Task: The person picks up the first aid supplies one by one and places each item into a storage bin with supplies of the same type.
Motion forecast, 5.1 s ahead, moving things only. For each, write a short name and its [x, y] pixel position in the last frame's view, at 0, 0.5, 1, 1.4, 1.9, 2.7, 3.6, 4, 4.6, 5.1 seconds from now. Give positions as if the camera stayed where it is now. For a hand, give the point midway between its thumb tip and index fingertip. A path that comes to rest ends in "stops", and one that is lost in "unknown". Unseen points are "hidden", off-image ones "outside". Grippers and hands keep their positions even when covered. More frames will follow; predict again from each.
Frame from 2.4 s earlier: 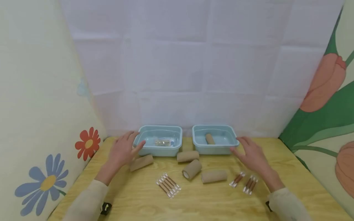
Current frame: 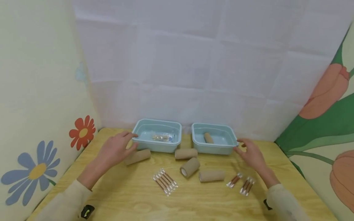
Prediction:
slim cardboard tube: [139, 157] [139, 157] [139, 157] [140, 156] [140, 155] [141, 155] [150, 155] [161, 153] [181, 152] [194, 146]
left hand: [127, 141] [125, 146] [126, 150] [131, 154] [130, 155] [130, 154] [139, 154] [150, 153] [168, 150] [182, 147]

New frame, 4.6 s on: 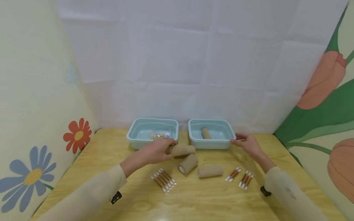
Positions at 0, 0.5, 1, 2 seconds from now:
slim cardboard tube: [178, 150] [191, 144] [200, 135] [203, 128]
left hand: [164, 149] [179, 145] [184, 134] [190, 128]

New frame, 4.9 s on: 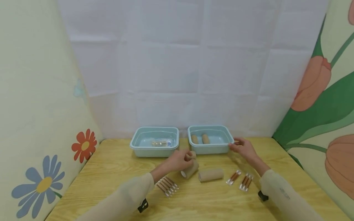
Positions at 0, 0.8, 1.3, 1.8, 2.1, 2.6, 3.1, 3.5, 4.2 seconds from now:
thick cardboard tube: [190, 169] [189, 168] [190, 167] [192, 164] [194, 162] [196, 160] [202, 154] [206, 146] [207, 138]
left hand: [181, 158] [180, 162] [180, 162] [182, 158] [184, 156] [187, 154] [192, 148] [196, 141] [196, 133]

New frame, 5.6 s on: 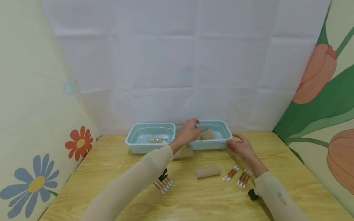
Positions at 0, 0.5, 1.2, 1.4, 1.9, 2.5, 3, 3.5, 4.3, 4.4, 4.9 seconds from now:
short cardboard tube: [183, 153] [183, 153] [183, 153] [183, 153] [183, 153] [183, 153] [185, 152] [185, 153] [189, 154] [190, 154] [196, 151]
left hand: [188, 125] [184, 129] [175, 135] [175, 137] [173, 143] [177, 148] [177, 149] [175, 151] [178, 152] [179, 152] [184, 150]

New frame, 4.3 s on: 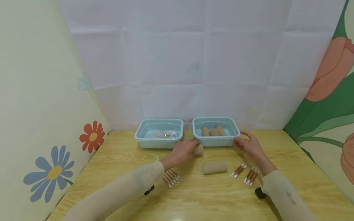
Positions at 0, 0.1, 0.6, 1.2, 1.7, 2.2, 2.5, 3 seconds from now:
short cardboard tube: [195, 150] [196, 150] [202, 147] [207, 143] [206, 139] [207, 133] [207, 128] [203, 124]
left hand: [185, 148] [186, 148] [190, 146] [197, 140] [197, 135] [197, 128] [196, 123] [191, 119]

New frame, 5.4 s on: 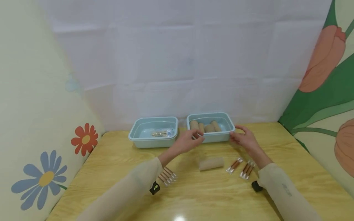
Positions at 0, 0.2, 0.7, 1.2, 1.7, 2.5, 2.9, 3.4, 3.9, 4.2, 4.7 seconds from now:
long cardboard tube: [211, 163] [211, 163] [211, 163] [211, 163] [213, 163] [213, 163] [213, 161] [213, 149] [214, 139] [216, 134] [217, 125]
left hand: [193, 136] [194, 143] [200, 151] [204, 159] [202, 161] [202, 162] [202, 159] [202, 148] [203, 139] [204, 133] [206, 125]

